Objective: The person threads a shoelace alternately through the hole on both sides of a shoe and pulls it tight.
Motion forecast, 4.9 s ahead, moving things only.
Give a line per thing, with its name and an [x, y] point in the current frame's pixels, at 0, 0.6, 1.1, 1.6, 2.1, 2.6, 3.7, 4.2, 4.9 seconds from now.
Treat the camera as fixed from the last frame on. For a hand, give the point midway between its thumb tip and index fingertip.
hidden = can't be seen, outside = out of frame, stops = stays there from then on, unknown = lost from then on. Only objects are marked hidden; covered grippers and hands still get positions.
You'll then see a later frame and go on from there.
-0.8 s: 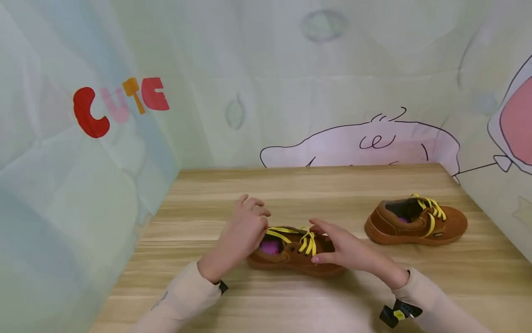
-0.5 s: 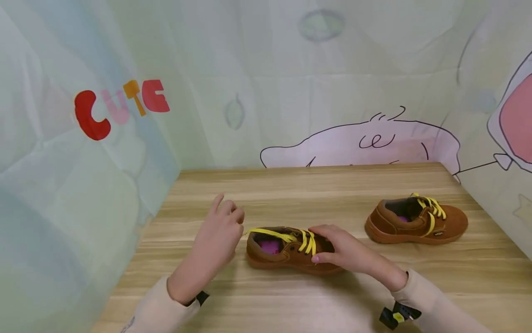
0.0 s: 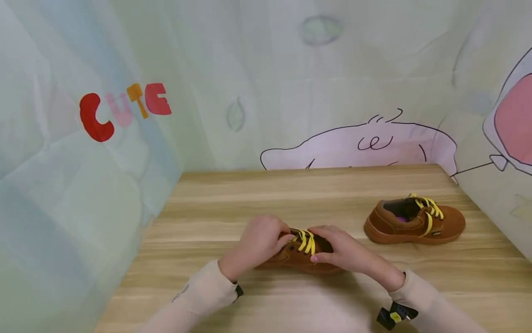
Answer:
yellow shoelace: [305, 241] [306, 241] [306, 241] [304, 240] [301, 239] [306, 239] [286, 239] [292, 241] [298, 242]
left hand: [280, 236] [284, 235] [294, 234] unknown
right hand: [299, 241] [298, 241] [299, 241] [298, 241] [278, 232] [283, 217] [276, 239] [278, 235] [291, 239]

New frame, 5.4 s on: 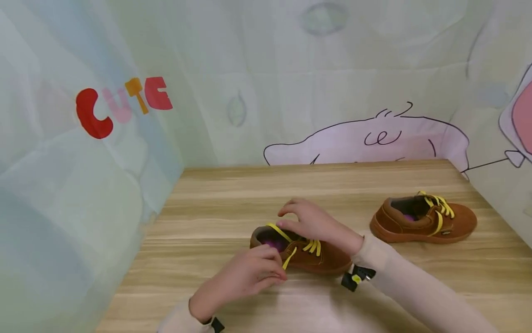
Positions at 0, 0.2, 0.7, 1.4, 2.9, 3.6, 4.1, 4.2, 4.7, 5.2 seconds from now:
yellow shoelace: [304, 247] [304, 243] [304, 243] [306, 248] [294, 250] [293, 251] [302, 237] [303, 237] [306, 240] [307, 240]
left hand: [274, 281] [275, 286] [271, 232] [286, 226] [286, 230] [287, 225] [261, 168] [260, 168] [267, 217] [276, 225]
right hand: [269, 223] [260, 228] [263, 197] [292, 240] [291, 239] [289, 237] [298, 241] [299, 242] unknown

